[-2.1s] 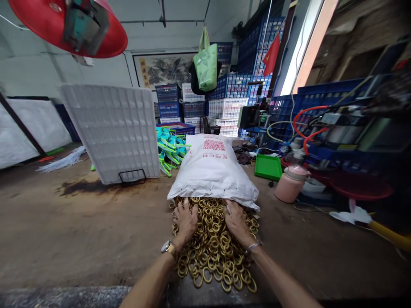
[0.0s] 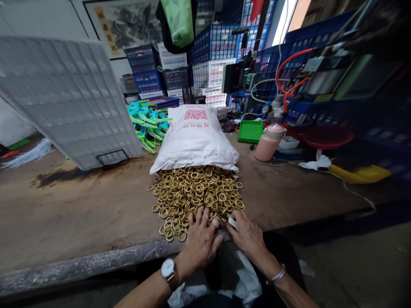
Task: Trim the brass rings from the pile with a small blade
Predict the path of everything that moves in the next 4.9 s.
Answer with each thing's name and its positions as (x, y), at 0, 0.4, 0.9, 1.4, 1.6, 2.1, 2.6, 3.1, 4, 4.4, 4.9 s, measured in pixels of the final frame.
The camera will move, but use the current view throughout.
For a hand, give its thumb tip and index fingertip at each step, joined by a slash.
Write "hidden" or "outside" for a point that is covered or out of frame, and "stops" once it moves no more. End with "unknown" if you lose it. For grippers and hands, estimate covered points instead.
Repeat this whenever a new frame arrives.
small blade with white handle: (231, 221) (242, 213) (226, 221) (220, 220) (217, 222) (214, 234) (209, 246) (209, 246) (210, 237) (212, 233) (220, 229)
brass ring: hidden hidden hidden (208, 230) (206, 231) (202, 239) (198, 242) (198, 243) (201, 259) (194, 260) hidden
left hand: (220, 237)/(219, 219) (216, 233)/(217, 223) (208, 223)/(208, 212) (204, 225)/(208, 228) (202, 229)/(206, 230) (203, 243)/(206, 251) (202, 243)/(203, 251) (202, 244)/(203, 252) (202, 254)/(204, 255) (198, 241)/(200, 249) (202, 235)/(202, 245)
right hand: (230, 221)/(232, 221) (237, 212)/(235, 216) (219, 216)/(215, 214) (210, 219)/(210, 221) (208, 221)/(209, 232) (204, 232)/(207, 241) (215, 248)/(208, 251) (215, 246)/(209, 248) (215, 239)/(210, 233) (216, 234)/(211, 233) (208, 231)/(210, 239)

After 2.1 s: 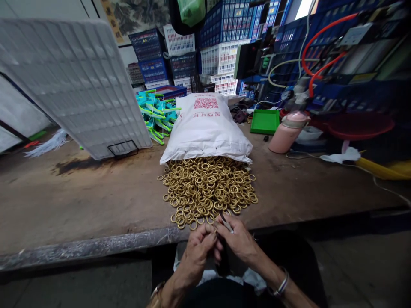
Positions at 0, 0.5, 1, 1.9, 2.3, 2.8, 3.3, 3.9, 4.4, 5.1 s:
small blade with white handle: (226, 224) (221, 236) (221, 235) (221, 228) (223, 223) (233, 220) (227, 224) (222, 235) (241, 222) (224, 220)
brass ring: (214, 228) (211, 232) (211, 233) (213, 248) (206, 248) hidden hidden hidden hidden hidden
brass ring: hidden hidden hidden hidden hidden (216, 226) (213, 226) (212, 229) (218, 239) (207, 248)
left hand: (216, 233)/(218, 240) (215, 232)/(216, 240) (216, 233)/(216, 242) (214, 243)/(216, 244) (210, 231)/(212, 238) (214, 225)/(214, 235) (214, 229)/(216, 238) (216, 230)/(215, 239) (217, 240)/(218, 252) (212, 232)/(211, 240)
right hand: (216, 222)/(218, 231) (226, 238)/(220, 240) (226, 236)/(221, 238) (226, 230)/(221, 224) (227, 224)/(222, 224) (220, 221)/(222, 229) (216, 222)/(218, 229) (228, 238)/(220, 239) (242, 226)/(235, 222) (231, 223)/(228, 221)

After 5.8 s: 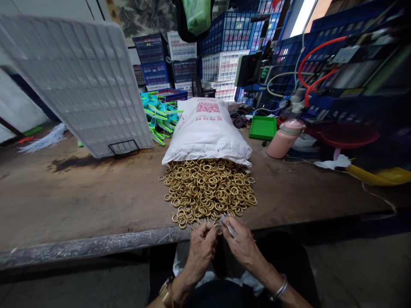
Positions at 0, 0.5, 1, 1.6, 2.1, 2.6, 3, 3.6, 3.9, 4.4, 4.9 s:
small blade with white handle: (229, 228) (228, 228) (231, 228) (232, 224) (257, 195) (246, 208) (224, 222) (224, 223) (226, 222) (217, 231) (238, 214)
brass ring: (217, 228) (215, 226) (216, 229) (221, 236) (217, 237) hidden hidden hidden hidden hidden hidden
brass ring: hidden hidden hidden hidden hidden (242, 205) (211, 221) (211, 224) (213, 226) (208, 226) (214, 233)
left hand: (217, 228)/(217, 236) (216, 228)/(218, 239) (214, 229)/(215, 238) (221, 234)/(219, 244) (220, 233)/(221, 233) (217, 222)/(219, 227) (211, 222)/(212, 231) (213, 225)/(213, 235) (212, 227)/(214, 235) (211, 224)/(210, 233) (213, 231)/(214, 238)
right hand: (223, 226)/(223, 231) (218, 224)/(222, 233) (221, 224)/(220, 231) (237, 231)/(229, 225) (257, 196)/(257, 197) (245, 209)/(241, 205) (214, 219)/(216, 227) (214, 221)/(217, 227) (217, 218)/(217, 227) (223, 236)/(215, 234) (246, 219)/(239, 216)

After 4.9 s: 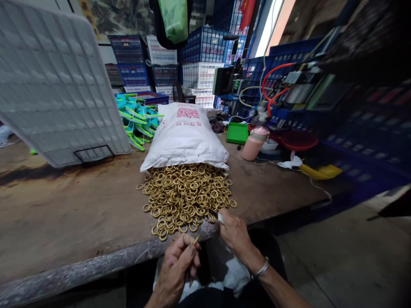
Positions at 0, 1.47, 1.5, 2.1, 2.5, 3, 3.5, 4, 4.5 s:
small blade with white handle: (218, 217) (203, 229) (203, 229) (206, 230) (202, 238) (215, 224) (233, 200) (217, 222) (204, 227)
brass ring: hidden (191, 233) (192, 233) (193, 235) (191, 235) (206, 252) hidden hidden hidden
left hand: (194, 239)/(196, 247) (192, 235)/(196, 244) (192, 236)/(196, 244) (189, 234)/(192, 242) (191, 232)/(189, 240) (203, 248)/(201, 260) (202, 268)/(201, 254) (202, 234)/(203, 234) (192, 235)/(196, 243)
right hand: (226, 222)/(220, 219) (195, 227)/(198, 238) (194, 227)/(198, 238) (198, 226)/(199, 236) (206, 240)/(198, 240) (221, 229)/(214, 227) (234, 203)/(234, 204) (219, 223)/(214, 220) (196, 226)/(197, 237)

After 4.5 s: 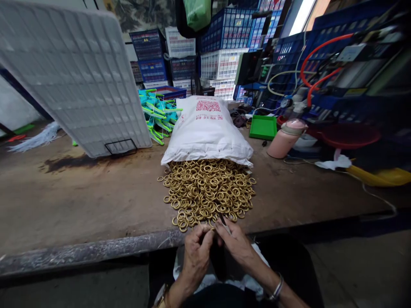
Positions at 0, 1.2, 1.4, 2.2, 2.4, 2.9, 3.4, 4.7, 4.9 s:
small blade with white handle: (225, 225) (220, 236) (227, 229) (212, 227) (227, 220) (229, 221) (225, 225) (215, 227) (205, 222)
brass ring: (213, 228) (212, 232) (219, 249) (203, 254) (205, 249) hidden hidden hidden hidden
brass ring: hidden hidden hidden hidden (217, 217) (213, 228) (211, 227) (205, 248) (202, 250)
left hand: (213, 231)/(218, 239) (212, 234)/(212, 244) (217, 246)/(217, 260) (202, 234)/(207, 243) (206, 230)/(209, 232) (212, 227)/(212, 233) (214, 230)/(216, 242) (204, 243)/(208, 254) (201, 243)/(204, 244)
right hand: (217, 223)/(217, 234) (224, 241)/(216, 241) (231, 234)/(225, 235) (223, 228)/(215, 226) (222, 219)/(222, 225) (217, 222)/(222, 231) (215, 224)/(219, 230) (222, 229)/(214, 222) (215, 225)/(205, 214)

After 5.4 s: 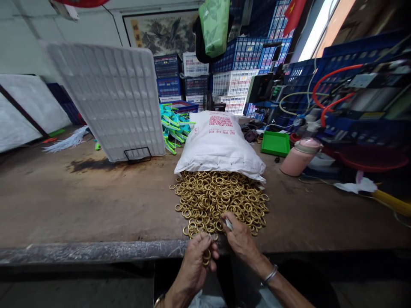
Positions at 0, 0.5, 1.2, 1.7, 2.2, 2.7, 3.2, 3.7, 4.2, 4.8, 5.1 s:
small blade with white handle: (228, 223) (233, 226) (233, 228) (226, 239) (230, 236) (214, 240) (231, 236) (230, 233) (229, 235) (221, 245) (221, 248)
brass ring: (220, 225) (220, 230) (221, 232) (218, 233) (227, 254) (194, 242) (199, 252) hidden hidden hidden hidden
brass ring: hidden hidden hidden hidden hidden hidden (218, 231) (217, 241) (216, 240) (211, 241) (211, 242)
left hand: (210, 235)/(212, 241) (219, 226)/(219, 235) (220, 230)/(221, 240) (219, 230)/(217, 238) (222, 248)/(221, 263) (194, 237)/(197, 236) (203, 236)/(204, 237) (216, 240)/(217, 250) (213, 238)/(216, 251) (212, 237)/(213, 248) (212, 243)/(212, 254)
right hand: (226, 225)/(220, 221) (223, 225)/(224, 234) (223, 227)/(224, 234) (231, 245)/(224, 245) (234, 244)/(228, 243) (223, 244)/(215, 238) (222, 236)/(223, 242) (220, 235)/(223, 243) (218, 235)/(222, 242) (229, 255)/(221, 253) (229, 253)/(220, 251)

